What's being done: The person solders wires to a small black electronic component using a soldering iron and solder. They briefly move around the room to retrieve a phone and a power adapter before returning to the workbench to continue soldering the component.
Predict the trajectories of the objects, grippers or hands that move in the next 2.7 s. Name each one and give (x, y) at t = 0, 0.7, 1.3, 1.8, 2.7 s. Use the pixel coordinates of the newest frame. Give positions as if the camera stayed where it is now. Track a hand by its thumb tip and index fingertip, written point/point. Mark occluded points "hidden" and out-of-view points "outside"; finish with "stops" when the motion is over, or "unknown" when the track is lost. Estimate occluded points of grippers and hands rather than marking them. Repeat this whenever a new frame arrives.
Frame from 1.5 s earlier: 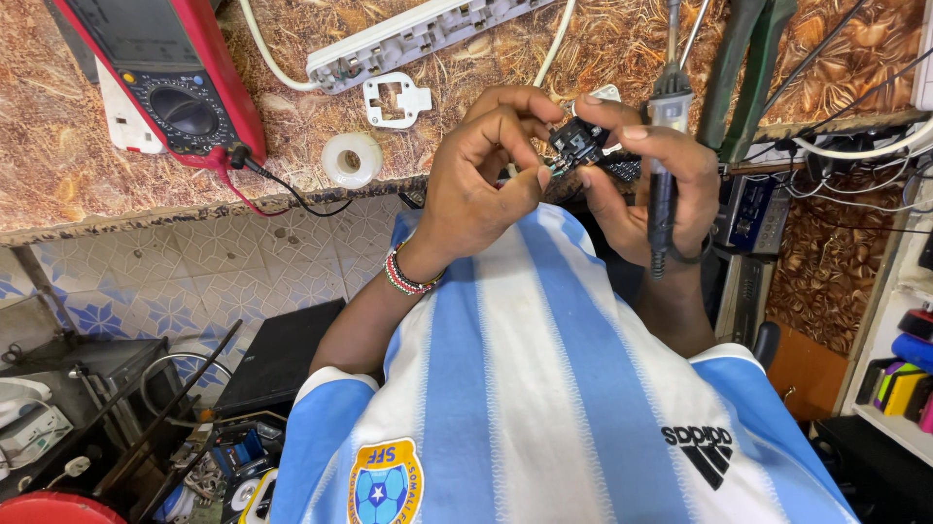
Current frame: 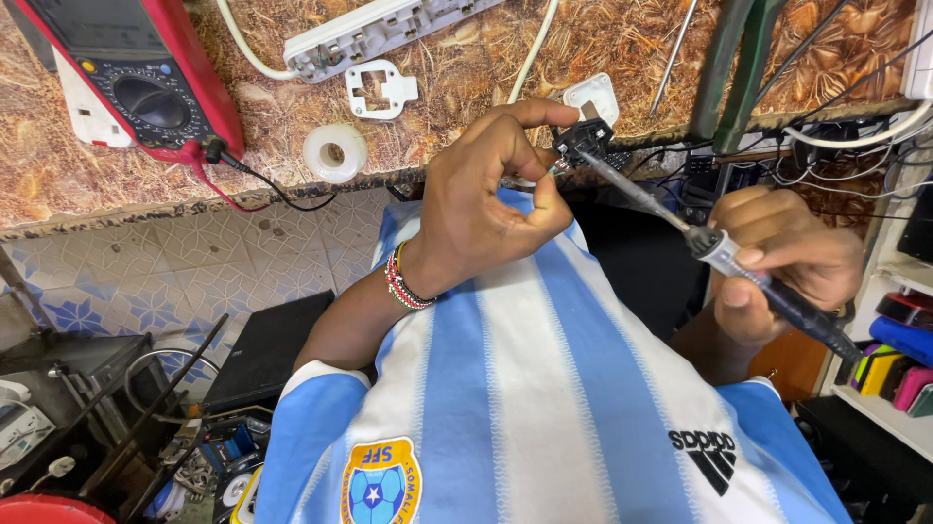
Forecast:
right hand: (742, 290)/(752, 264) (724, 292)/(730, 276) (749, 270)/(744, 251) (743, 276)/(738, 252) (755, 283)/(747, 258)

